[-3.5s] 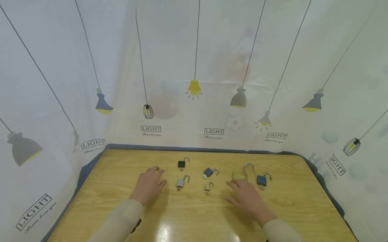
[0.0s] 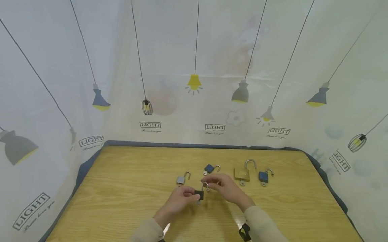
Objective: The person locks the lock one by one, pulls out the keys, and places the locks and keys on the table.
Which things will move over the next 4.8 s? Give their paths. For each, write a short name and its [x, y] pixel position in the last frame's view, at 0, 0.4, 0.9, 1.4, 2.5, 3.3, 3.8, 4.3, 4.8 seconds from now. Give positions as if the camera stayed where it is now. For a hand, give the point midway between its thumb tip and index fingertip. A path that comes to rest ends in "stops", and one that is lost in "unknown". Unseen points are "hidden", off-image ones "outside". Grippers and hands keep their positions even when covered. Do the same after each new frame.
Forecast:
right hand: [204, 179] [203, 182] [203, 182] [203, 184] [206, 196] [201, 197] stops

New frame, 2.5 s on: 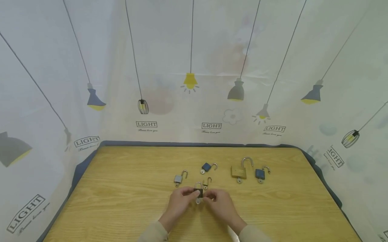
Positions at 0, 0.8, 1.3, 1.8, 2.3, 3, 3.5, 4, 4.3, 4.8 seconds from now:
black padlock: [199, 192] [197, 191] [197, 192] [196, 191] [195, 190] [192, 188] [180, 187] [165, 193] [163, 194] [161, 193]
small silver key: [198, 201] [198, 199] [197, 200] [196, 200] [195, 200] [193, 201] [192, 204] [178, 207] [169, 208] [165, 209]
left hand: [200, 187] [198, 187] [198, 187] [197, 187] [196, 186] [192, 184] [181, 184] [167, 190] [164, 190] [162, 190]
right hand: [203, 194] [199, 196] [197, 196] [197, 196] [196, 197] [194, 202] [193, 205] [181, 206] [173, 207] [168, 209]

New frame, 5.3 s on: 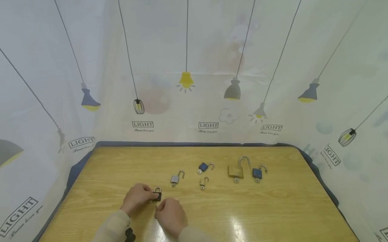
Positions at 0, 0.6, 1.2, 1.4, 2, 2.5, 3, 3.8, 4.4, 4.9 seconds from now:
silver padlock: [175, 178] [175, 178] [175, 178] [175, 178] [177, 178] [177, 178] [177, 178] [180, 179] [188, 181] [195, 185]
small silver key: [173, 185] [173, 185] [173, 185] [173, 185] hidden hidden hidden [177, 186] [185, 189] hidden
left hand: [158, 192] [155, 188] [160, 183] [166, 180] [176, 174] [177, 178] [177, 178] [180, 180] [188, 178] [196, 182]
right hand: [160, 210] [158, 210] [169, 206] [183, 200] [211, 188] [217, 187] [218, 188] [216, 188] [210, 184] [202, 172]

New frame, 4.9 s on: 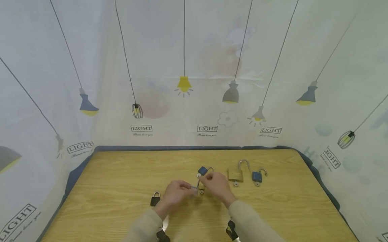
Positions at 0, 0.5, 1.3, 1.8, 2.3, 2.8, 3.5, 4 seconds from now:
right hand: [201, 176] [197, 175] [196, 176] [195, 177] [198, 176] [198, 191] [194, 192] [194, 191]

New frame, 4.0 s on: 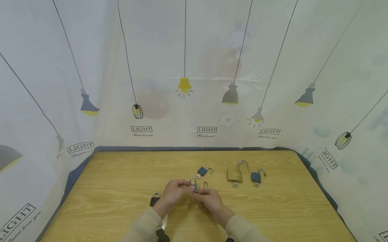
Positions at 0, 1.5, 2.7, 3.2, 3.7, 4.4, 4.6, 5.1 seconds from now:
silver padlock: [193, 186] [192, 184] [181, 182] [172, 191] [172, 197] stops
small silver key: [193, 194] [193, 193] [193, 196] [191, 198] [190, 198] [184, 202] [183, 204] [179, 208]
left hand: [194, 183] [192, 180] [182, 178] [173, 187] [172, 194] [172, 194] [172, 194] [171, 190]
right hand: [194, 191] [194, 189] [195, 196] [192, 197] [191, 198] [187, 202] [185, 203] [182, 207]

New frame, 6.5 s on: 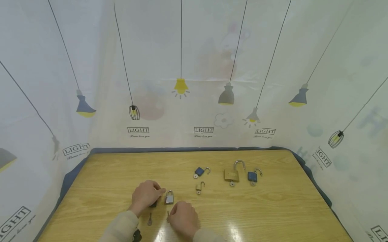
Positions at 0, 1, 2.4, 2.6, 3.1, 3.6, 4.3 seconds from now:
left hand: [165, 187] [185, 186] [200, 186] [200, 187] [200, 189] [203, 187] [202, 191]
right hand: [173, 213] [208, 196] [218, 192] [217, 192] [217, 191] [216, 189] [206, 181]

